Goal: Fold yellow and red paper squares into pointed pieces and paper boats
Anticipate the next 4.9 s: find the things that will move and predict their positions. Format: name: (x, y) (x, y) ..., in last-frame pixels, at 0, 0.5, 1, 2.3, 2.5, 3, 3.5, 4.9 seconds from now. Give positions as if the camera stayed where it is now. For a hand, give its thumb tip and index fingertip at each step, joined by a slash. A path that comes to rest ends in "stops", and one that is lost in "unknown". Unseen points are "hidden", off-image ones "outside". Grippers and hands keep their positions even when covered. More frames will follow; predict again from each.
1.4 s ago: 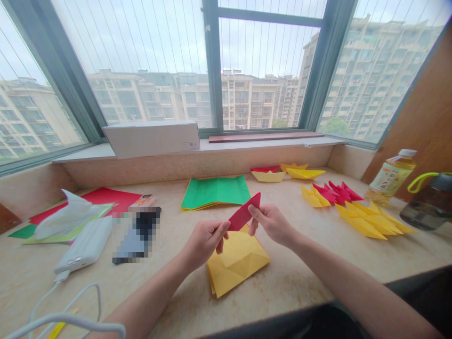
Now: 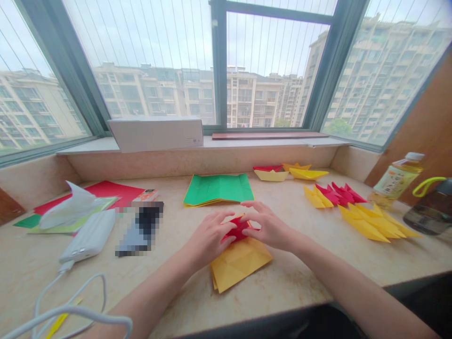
red folded paper boat: (237, 228) (237, 228) (241, 228) (347, 228) (348, 232) (349, 231) (348, 226) (348, 226)
creased yellow paper square: (240, 261) (240, 261) (240, 261) (240, 261) (240, 261) (240, 261) (240, 261) (250, 230)
left hand: (233, 235)/(241, 229) (233, 230)/(237, 230) (235, 228)/(239, 231) (232, 222)/(233, 225) (232, 221)/(233, 225) (230, 221)/(232, 225) (229, 231)/(235, 225) (221, 218)/(216, 197)
right hand: (245, 231)/(239, 225) (239, 226)/(239, 229) (238, 229)/(236, 228) (349, 221)/(345, 222) (352, 223)/(347, 224) (351, 221)/(348, 220) (327, 219)/(326, 220) (253, 203)/(251, 204)

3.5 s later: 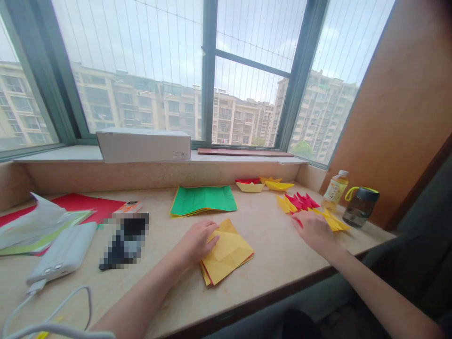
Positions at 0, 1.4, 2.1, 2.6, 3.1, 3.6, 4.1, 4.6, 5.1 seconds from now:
creased yellow paper square: (226, 250) (237, 229) (233, 223) (235, 219) (237, 218) (234, 208) (229, 196) (231, 207) (239, 219)
left hand: (217, 237)/(221, 232) (210, 225)/(205, 207) (216, 214)/(216, 217) (216, 214)/(218, 212) (214, 212)/(213, 221) (213, 210)/(213, 216) (215, 217)/(214, 212) (212, 214)/(210, 222) (210, 213)/(212, 217)
right hand: (294, 221)/(293, 222) (237, 210)/(235, 212) (236, 212)/(231, 211) (238, 210)/(232, 209) (241, 207)/(234, 210) (241, 206)/(240, 212) (239, 210)/(237, 211) (242, 208)/(240, 209) (246, 208)/(245, 208)

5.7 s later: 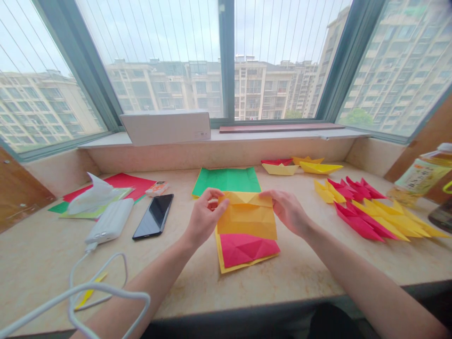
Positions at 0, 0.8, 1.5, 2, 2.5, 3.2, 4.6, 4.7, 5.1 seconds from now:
creased yellow paper square: (246, 214) (252, 218) (243, 220) (249, 214) (238, 212) (238, 218) (244, 236) (244, 235) (246, 229)
left hand: (230, 201)/(223, 198) (237, 210)/(233, 213) (243, 211)/(248, 215) (249, 217)/(249, 219) (244, 211)/(245, 210) (239, 205)/(239, 211) (236, 208)/(250, 220) (237, 208)/(250, 220) (246, 213)/(249, 210)
right hand: (268, 194)/(261, 198) (263, 197)/(267, 186) (251, 213)/(250, 196) (254, 206)/(255, 203) (252, 217)/(242, 201) (249, 218)/(239, 208) (257, 213)/(244, 214) (253, 214)/(244, 215) (248, 215)/(247, 205)

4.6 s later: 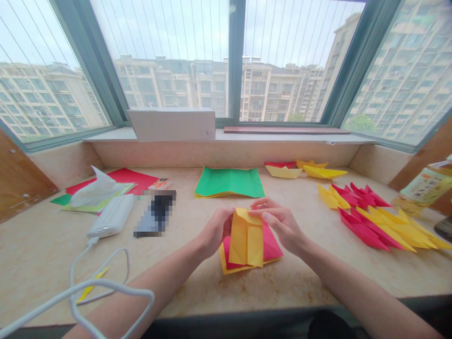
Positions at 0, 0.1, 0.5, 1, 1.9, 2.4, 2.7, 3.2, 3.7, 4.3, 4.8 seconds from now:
creased yellow paper square: (247, 236) (248, 236) (249, 229) (255, 209) (252, 208) (247, 210) (249, 212) (246, 214) (248, 220) (248, 223) (245, 219)
left hand: (241, 208)/(254, 221) (241, 208)/(254, 221) (250, 213)/(253, 210) (255, 226)/(257, 211) (253, 217)/(257, 225) (251, 214)/(241, 203) (249, 209)/(244, 205) (247, 209)/(246, 207) (255, 228)/(252, 231) (244, 209)/(241, 227) (251, 216)/(244, 242)
right hand: (261, 214)/(248, 215) (257, 215)/(248, 215) (253, 216)/(251, 205) (261, 203)/(266, 198) (259, 209)/(262, 199) (255, 212)/(252, 209) (258, 211)/(255, 199) (263, 215)/(252, 216) (256, 212)/(255, 219) (252, 216)/(255, 231) (252, 219)/(253, 230)

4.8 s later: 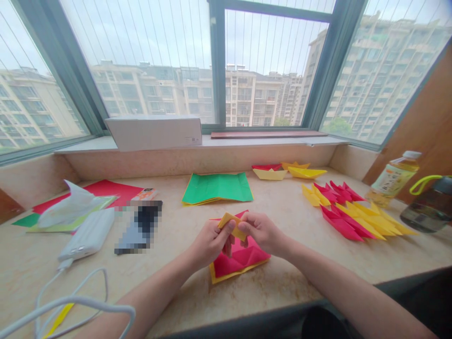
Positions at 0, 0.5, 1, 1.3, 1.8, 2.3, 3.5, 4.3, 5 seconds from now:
creased yellow paper square: (233, 225) (232, 220) (232, 212) (234, 218) (235, 219) (236, 222) (230, 219) (232, 217) (240, 226)
left hand: (238, 222)/(233, 249) (241, 226)/(237, 232) (227, 211)/(227, 211) (237, 220)/(232, 212) (232, 220)/(231, 206) (229, 217)/(231, 207) (209, 210)/(219, 206) (218, 214)/(228, 207) (232, 225)/(231, 240)
right hand: (239, 224)/(241, 236) (239, 225)/(227, 234) (241, 218)/(232, 216) (240, 225)/(240, 196) (239, 223)/(235, 204) (242, 217)/(243, 214) (245, 228)/(233, 210) (253, 215)/(239, 211) (245, 218)/(245, 204)

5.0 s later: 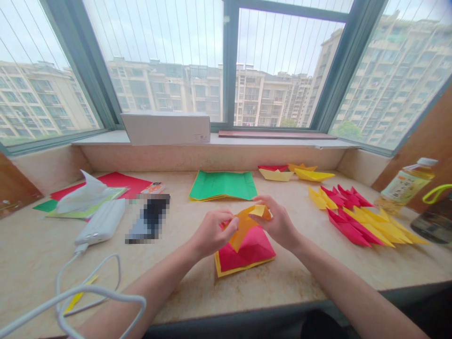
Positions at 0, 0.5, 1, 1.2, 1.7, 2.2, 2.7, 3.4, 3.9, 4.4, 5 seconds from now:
creased yellow paper square: (246, 223) (242, 233) (241, 218) (243, 213) (241, 218) (240, 227) (238, 228) (233, 226) (237, 224) (241, 219) (238, 225)
left hand: (238, 221)/(237, 236) (243, 233)/(248, 226) (235, 213)/(236, 209) (236, 210)/(234, 211) (244, 217)/(247, 216) (246, 222)/(245, 219) (245, 222)/(244, 227) (239, 226)/(238, 231) (244, 226)/(242, 233) (242, 226)/(242, 230) (245, 222)/(247, 225)
right hand: (251, 216)/(252, 203) (249, 227)/(242, 212) (248, 220)/(247, 200) (250, 216)/(250, 196) (253, 210)/(251, 195) (249, 214)/(244, 204) (253, 210)/(249, 200) (249, 218)/(248, 218) (253, 218)/(250, 218) (247, 225)/(252, 225) (253, 224)/(242, 226)

